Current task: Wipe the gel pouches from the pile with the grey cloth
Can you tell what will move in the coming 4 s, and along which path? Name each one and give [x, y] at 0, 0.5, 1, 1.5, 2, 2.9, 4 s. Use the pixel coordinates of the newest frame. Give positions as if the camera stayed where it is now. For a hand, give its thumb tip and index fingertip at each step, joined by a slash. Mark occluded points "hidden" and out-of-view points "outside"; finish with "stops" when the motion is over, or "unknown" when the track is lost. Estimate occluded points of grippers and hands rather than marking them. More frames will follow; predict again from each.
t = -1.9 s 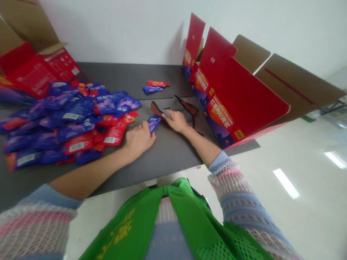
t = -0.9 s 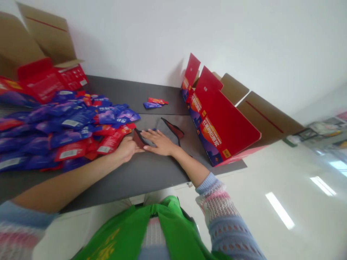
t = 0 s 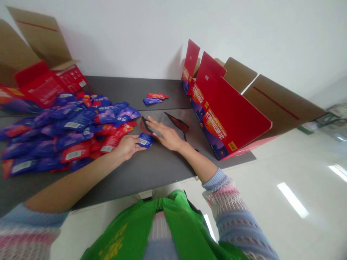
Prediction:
grey cloth with black trim: [167, 125] [172, 123] [178, 122] [165, 129] [180, 124] [178, 125] [165, 130]
blue-purple gel pouch: [145, 141] [147, 140] [149, 137] [145, 132] [150, 136] [150, 138] [144, 131]
left hand: [142, 140]/[146, 137] [142, 140]/[147, 137] [144, 140]/[148, 137] [143, 141]/[146, 136] [143, 140]/[148, 137] [143, 140]/[149, 137] [139, 138]/[146, 129]
right hand: [154, 135]/[145, 123] [160, 134]/[148, 135] [165, 129]/[153, 127] [157, 141]/[145, 148] [174, 128]/[159, 126] [163, 131]/[159, 133] [157, 142]/[145, 148]

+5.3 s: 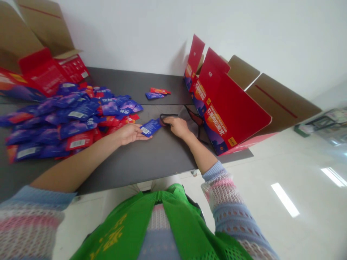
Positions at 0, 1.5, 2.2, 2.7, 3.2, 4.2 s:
grey cloth with black trim: [184, 120] [172, 124] [183, 126] [167, 125] [186, 118] [179, 120]
blue-purple gel pouch: [151, 128] [149, 135] [151, 131] stops
right hand: [172, 124]/[161, 122] [156, 134]/[147, 128] [169, 131]/[161, 132] [159, 138]/[144, 143] [175, 123]/[165, 124] [162, 125]/[160, 124]

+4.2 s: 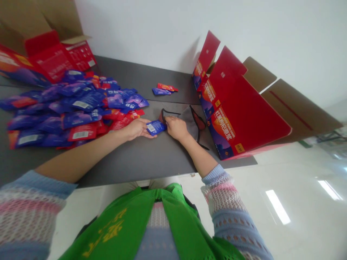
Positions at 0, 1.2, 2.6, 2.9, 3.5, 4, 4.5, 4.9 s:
grey cloth with black trim: [185, 120] [173, 122] [179, 122] [185, 120] [182, 122] [177, 120] [190, 119] [181, 119]
right hand: [168, 123]/[165, 121] [160, 134]/[149, 138] [159, 130]/[154, 121] [172, 123]/[160, 121] [170, 124]/[158, 122] [162, 130]/[153, 135] [177, 122]/[168, 122] [168, 124]/[157, 125]

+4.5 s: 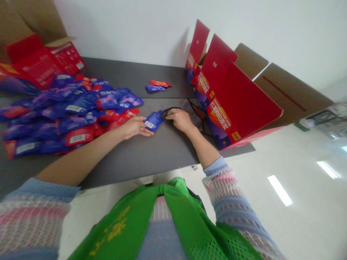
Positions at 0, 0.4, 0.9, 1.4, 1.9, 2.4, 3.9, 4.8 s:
grey cloth with black trim: [187, 113] [177, 113] [181, 112] [177, 115] [176, 115] [188, 111] [185, 116] [185, 116]
blue-purple gel pouch: [154, 121] [152, 125] [153, 122] [153, 125] [150, 125] [149, 117] [126, 117] hidden
left hand: [148, 127]/[152, 122] [149, 127]/[152, 123] [148, 126]/[151, 123] [151, 127]/[152, 123] [146, 127]/[151, 122] [148, 122]/[146, 119] [120, 123]/[126, 125] [61, 106]/[63, 102]
right hand: [173, 118]/[164, 119] [165, 120]/[154, 122] [167, 120]/[157, 122] [164, 119]/[153, 118] [159, 123]/[150, 118] [176, 112]/[166, 104] [165, 112]/[163, 112] [164, 115]/[162, 113]

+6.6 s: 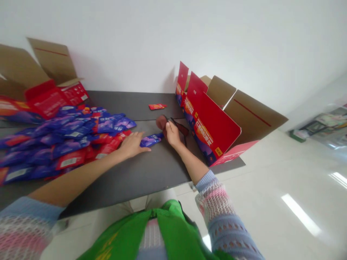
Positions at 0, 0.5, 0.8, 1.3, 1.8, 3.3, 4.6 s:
grey cloth with black trim: [173, 128] [170, 134] [178, 129] [165, 134] [167, 131] [175, 129] [169, 129]
blue-purple gel pouch: [151, 140] [143, 143] [147, 140] [142, 144] [145, 141] [149, 140] [149, 140]
left hand: [150, 147]/[145, 133] [149, 146]/[140, 140] [149, 147]/[139, 139] [148, 146]/[139, 136] [149, 148]/[140, 136] [147, 149]/[139, 128] [147, 149]/[132, 125]
right hand: [165, 125]/[159, 122] [150, 143]/[143, 139] [163, 131]/[157, 128] [147, 143]/[139, 140] [157, 139]/[149, 138] [159, 130]/[159, 126] [158, 126]/[157, 121]

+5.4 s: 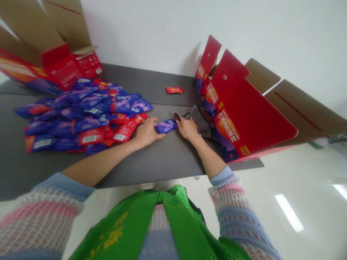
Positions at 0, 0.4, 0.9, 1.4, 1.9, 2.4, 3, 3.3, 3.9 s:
grey cloth with black trim: [196, 121] [186, 124] [187, 122] [187, 118] [176, 119] [191, 114] [181, 122] [187, 120] [189, 116]
blue-purple gel pouch: [166, 126] [160, 128] [160, 128] [164, 126] [159, 127] [166, 126] [163, 127] [161, 128] [166, 125]
left hand: [164, 134]/[157, 119] [162, 134]/[156, 117] [162, 134]/[151, 111] [164, 133]/[149, 109] [164, 134]/[154, 114] [164, 134]/[155, 116] [161, 134]/[154, 115] [164, 134]/[156, 119] [164, 134]/[154, 123]
right hand: [176, 120]/[176, 115] [166, 127]/[163, 122] [165, 129]/[164, 122] [170, 121]/[168, 118] [165, 132]/[161, 132] [186, 111]/[183, 107] [158, 135]/[154, 127] [166, 125]/[162, 119] [178, 115]/[175, 113]

